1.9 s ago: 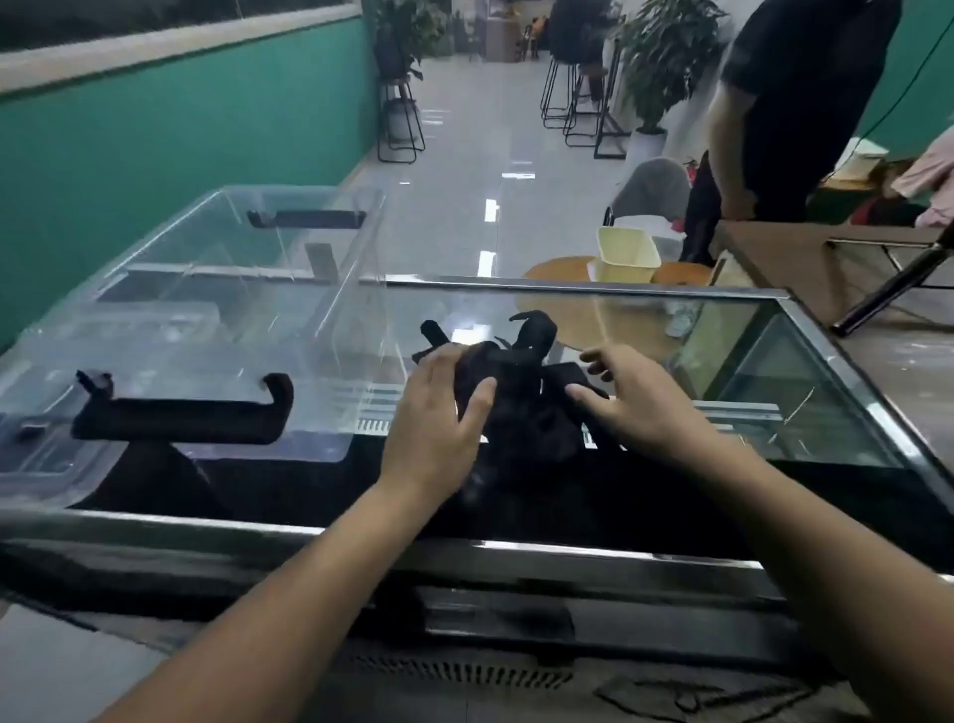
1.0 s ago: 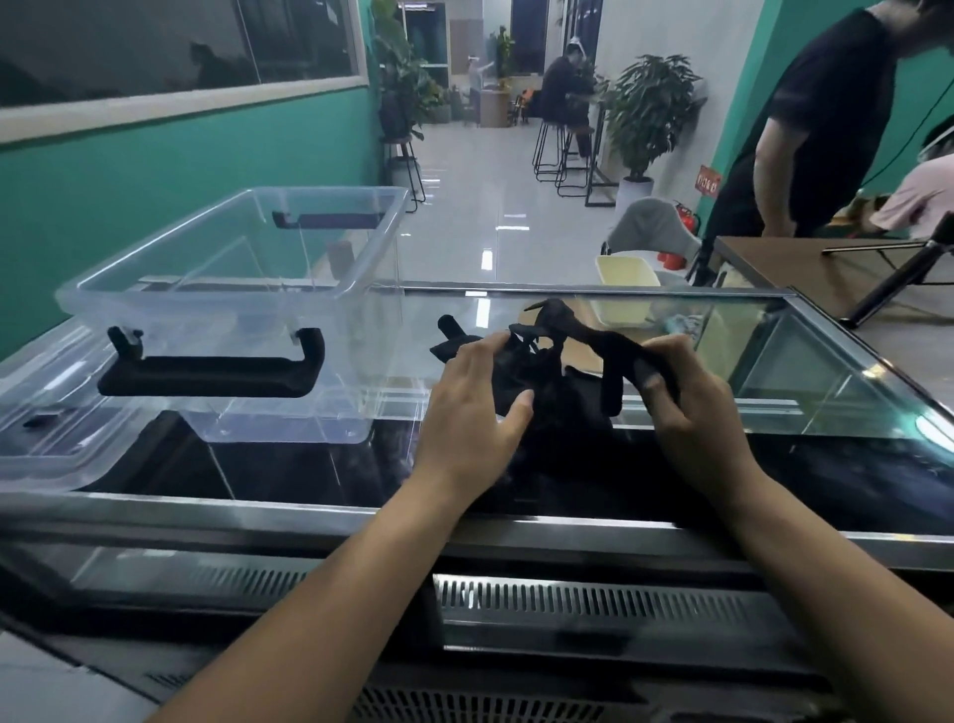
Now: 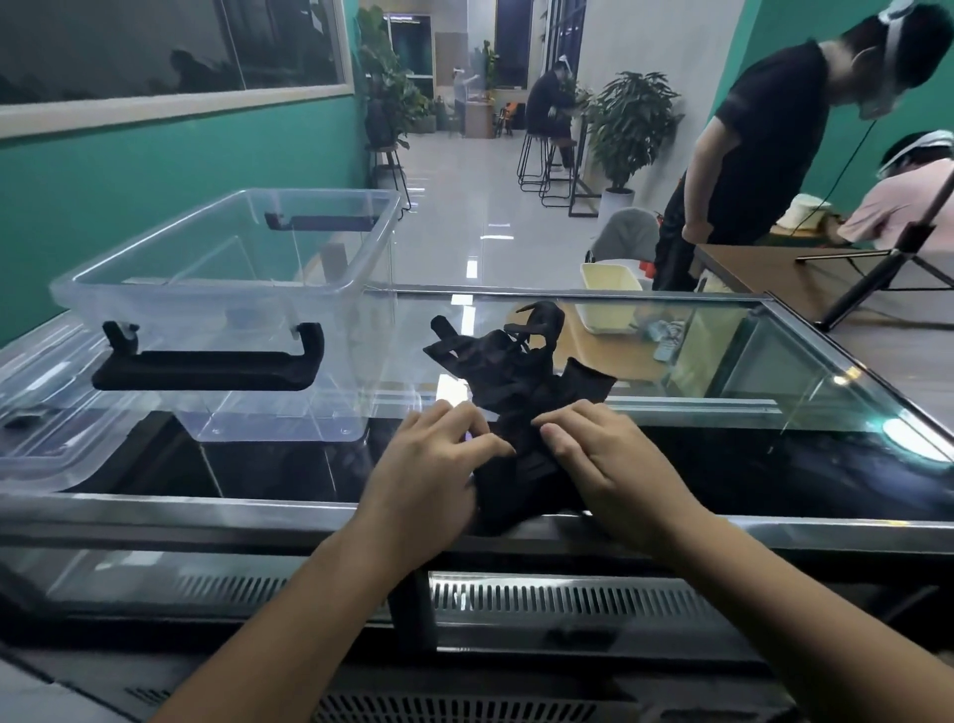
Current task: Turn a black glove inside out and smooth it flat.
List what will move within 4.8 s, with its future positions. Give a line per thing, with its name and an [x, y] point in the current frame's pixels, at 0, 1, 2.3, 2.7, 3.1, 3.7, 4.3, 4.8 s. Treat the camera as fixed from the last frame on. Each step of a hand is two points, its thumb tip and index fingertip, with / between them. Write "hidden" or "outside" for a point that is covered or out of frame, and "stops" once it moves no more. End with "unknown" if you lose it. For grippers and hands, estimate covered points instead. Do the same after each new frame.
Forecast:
black knit glove: [523, 474] [557, 461] [552, 468] stops
black knit glove: [555, 388] [555, 388] [555, 388] [532, 349] [536, 336] [586, 211] hidden hidden
left hand: [453, 471]/[502, 448] [540, 455]/[534, 446] [501, 425]/[504, 427] [481, 415]/[487, 422] [481, 413]/[487, 420] [491, 382]/[469, 332] [525, 375]/[535, 361] [536, 286]/[549, 277]
right hand: [555, 426]/[533, 428] [580, 399]/[583, 390] [565, 354]/[570, 354] [540, 345]/[554, 353] [563, 331]/[575, 329] [565, 275]/[556, 257] [573, 266]/[563, 253] [580, 286]/[603, 285]

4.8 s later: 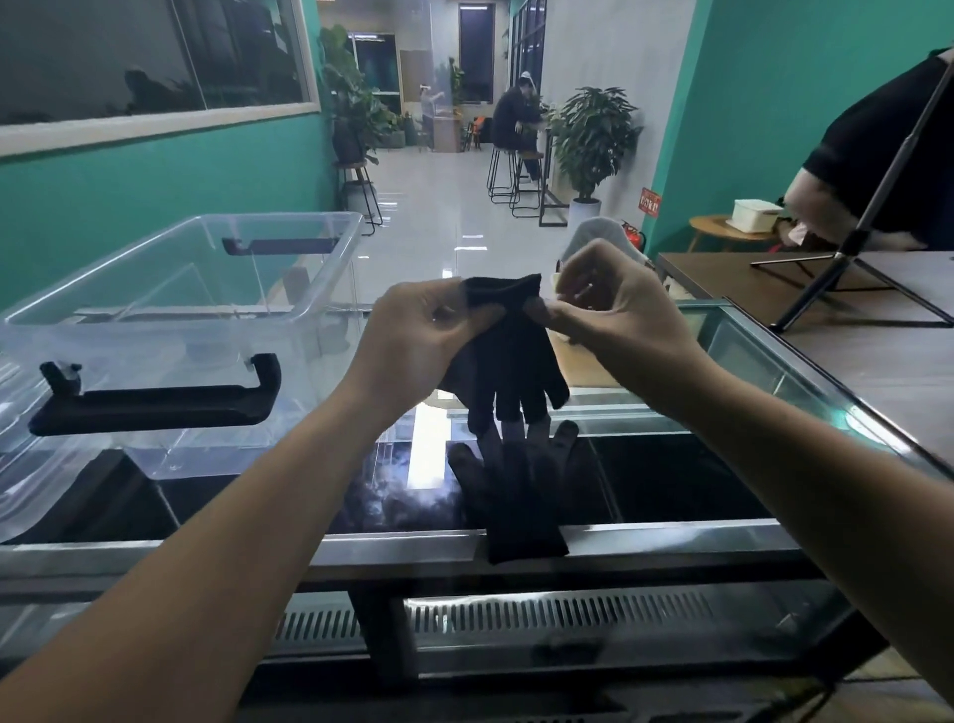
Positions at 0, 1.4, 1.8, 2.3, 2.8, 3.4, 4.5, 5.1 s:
black knit glove: [520, 489] [520, 489] hidden hidden hidden hidden [485, 520] [486, 508]
black knit glove: [504, 352] [527, 449] [525, 461] [522, 465] [524, 467] [523, 467] [519, 477] [518, 477]
left hand: [494, 306]/[506, 297] [510, 527]/[525, 504] [523, 550]/[526, 525] [526, 547]/[524, 533] [523, 522]/[515, 487] [526, 517]/[507, 482] [484, 406]/[479, 404] [500, 408]/[494, 397]
right hand: [536, 305]/[559, 302] [545, 353]/[500, 387] [543, 360]/[503, 392] [542, 359]/[503, 392] [541, 366]/[501, 396] [544, 404]/[540, 365] [549, 430]/[558, 425] [556, 433]/[564, 425]

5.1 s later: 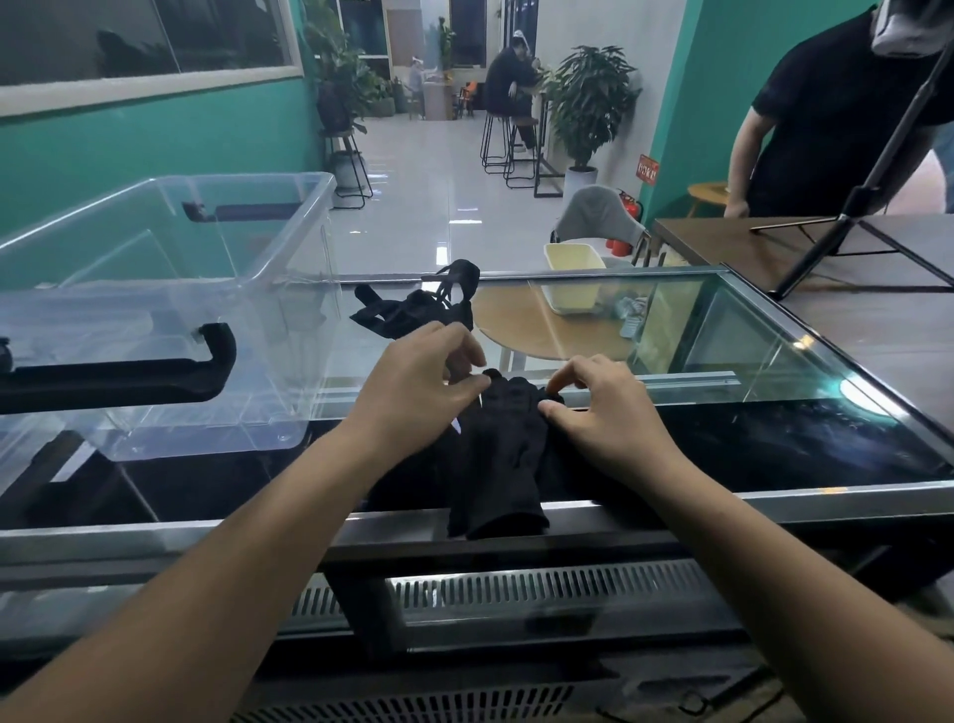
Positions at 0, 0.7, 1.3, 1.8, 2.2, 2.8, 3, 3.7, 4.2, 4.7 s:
black knit glove: [468, 484] [498, 469] [496, 461] [501, 461] [492, 463] [492, 448] [491, 448] [497, 449] [491, 461] [503, 461]
black knit glove: [502, 452] [503, 444] [497, 441] [502, 440] [488, 441] [494, 428] [493, 429] [499, 428] [492, 446] [502, 444]
left hand: [482, 380]/[476, 369] [475, 486]/[469, 491] [487, 520]/[496, 495] [490, 522]/[499, 496] [484, 508]/[485, 495] [480, 461]/[474, 451] [479, 452]/[461, 454] [473, 495]/[488, 459] [462, 442]/[464, 440] [492, 479]/[490, 444]
right hand: [543, 406]/[551, 397] [547, 399]/[548, 397] [539, 395]/[539, 389] [527, 370]/[535, 371] [520, 428]/[522, 427] [507, 462]/[511, 453] [511, 456]/[516, 459] [508, 491]/[511, 467] [517, 450]/[521, 449] [525, 445]/[528, 445]

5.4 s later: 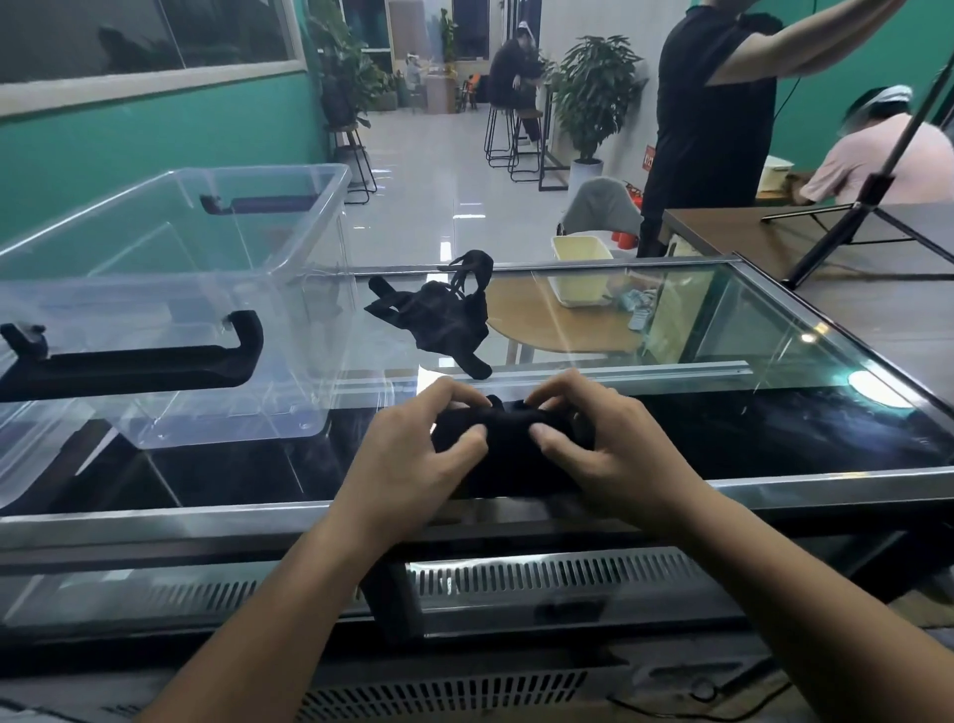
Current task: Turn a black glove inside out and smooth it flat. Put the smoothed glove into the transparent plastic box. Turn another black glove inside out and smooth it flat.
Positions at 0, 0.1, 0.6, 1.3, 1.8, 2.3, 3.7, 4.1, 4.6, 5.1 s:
black knit glove: [510, 435] [501, 425] [506, 430] [523, 417] [397, 222] [214, 281] [250, 405] stops
black knit glove: [510, 428] [501, 419] [505, 423] [523, 411] [404, 218] [219, 274] [253, 400] stops
black knit glove: [471, 285] [471, 285] [471, 285] [471, 285] [471, 285] [471, 285] [471, 285] [471, 285] [466, 285] [499, 341]
left hand: [476, 428]/[483, 410] [470, 417]/[476, 408] [496, 434]/[505, 404] [481, 416]/[497, 394] [314, 203]/[339, 158] [180, 278]/[211, 261] [419, 329]/[424, 327] [410, 372]/[407, 374] [406, 376]/[402, 378] [412, 377]/[413, 359]
right hand: [534, 431]/[532, 413] [528, 413]/[531, 402] [517, 395]/[530, 407] [550, 381]/[531, 395] [456, 356]/[454, 377] [443, 353]/[441, 376] [460, 349]/[456, 367] [466, 316]/[480, 305] [483, 277]/[481, 276] [521, 346]/[522, 338]

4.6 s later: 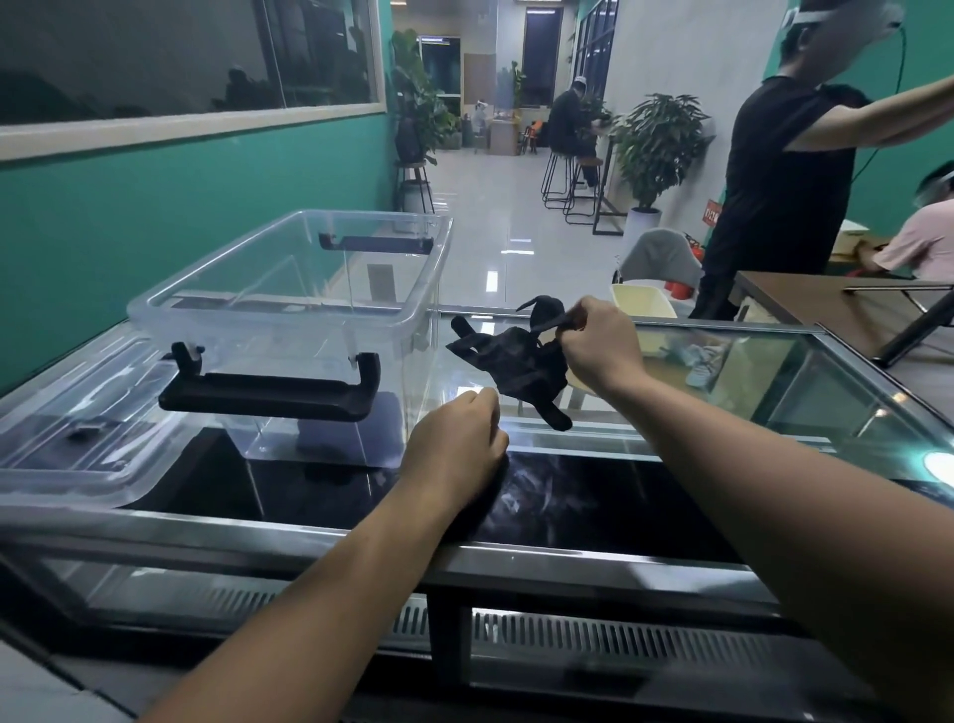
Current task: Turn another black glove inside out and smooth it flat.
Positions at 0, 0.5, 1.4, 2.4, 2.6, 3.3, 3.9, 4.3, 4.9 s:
black knit glove: [550, 335] [585, 397] [595, 443] [594, 472] [587, 475] [597, 498] [603, 501] [604, 508] [608, 513]
left hand: [492, 420]/[488, 422] [498, 422]/[500, 405] [548, 441]/[565, 431] [564, 466]/[565, 432] [556, 461]/[572, 448] [553, 437]/[550, 440] [568, 435]/[558, 439] [585, 444]/[572, 438] [576, 431]/[567, 435]
right hand: [569, 331]/[567, 329] [608, 404]/[611, 397] [617, 428]/[612, 420] [620, 437]/[615, 416] [601, 456]/[594, 442] [598, 462]/[604, 438] [601, 459]/[609, 456] [597, 466]/[596, 433] [598, 468]/[593, 439]

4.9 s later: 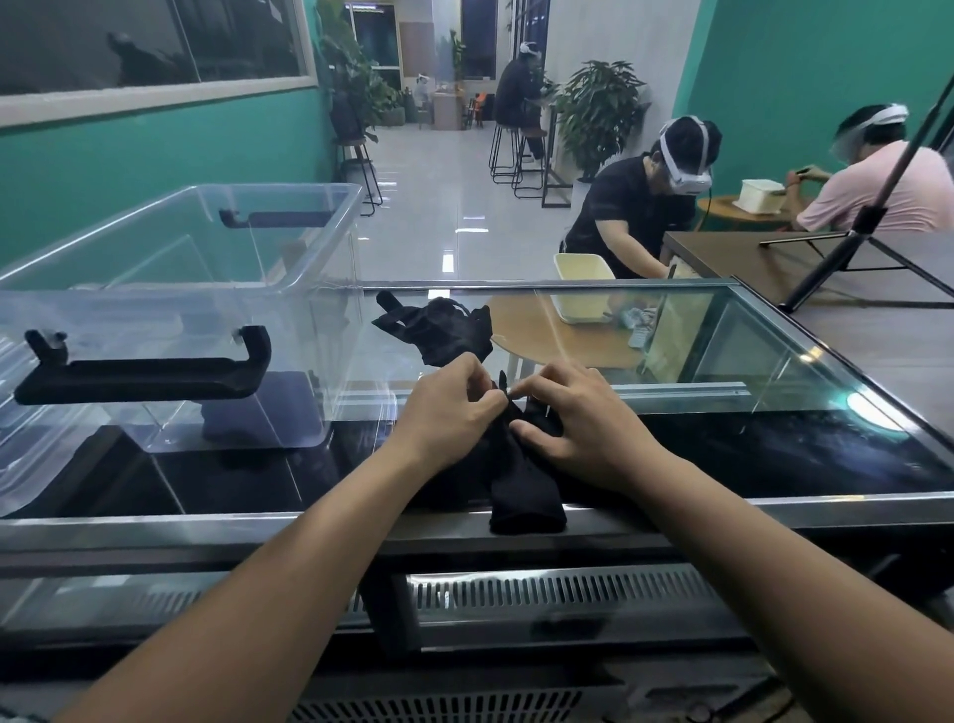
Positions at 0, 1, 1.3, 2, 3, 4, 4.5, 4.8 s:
black knit glove: [520, 467] [519, 463] [525, 459] [522, 451] [541, 468] stops
black knit glove: [452, 329] [452, 329] [452, 329] [467, 335] [534, 360] [521, 339] [549, 349] [545, 380]
left hand: [494, 393]/[486, 397] [506, 408]/[495, 406] [494, 396]/[483, 393] [448, 329]/[450, 335] [489, 320]/[505, 322] [512, 302]/[531, 288] [526, 345]/[552, 327] [513, 426]/[531, 407]
right hand: [516, 427]/[513, 399] [519, 419]/[524, 406] [517, 415]/[528, 390] [527, 401]/[540, 401] [558, 367]/[573, 349] [560, 297]/[537, 318] [579, 268]/[505, 337] [568, 293]/[517, 352]

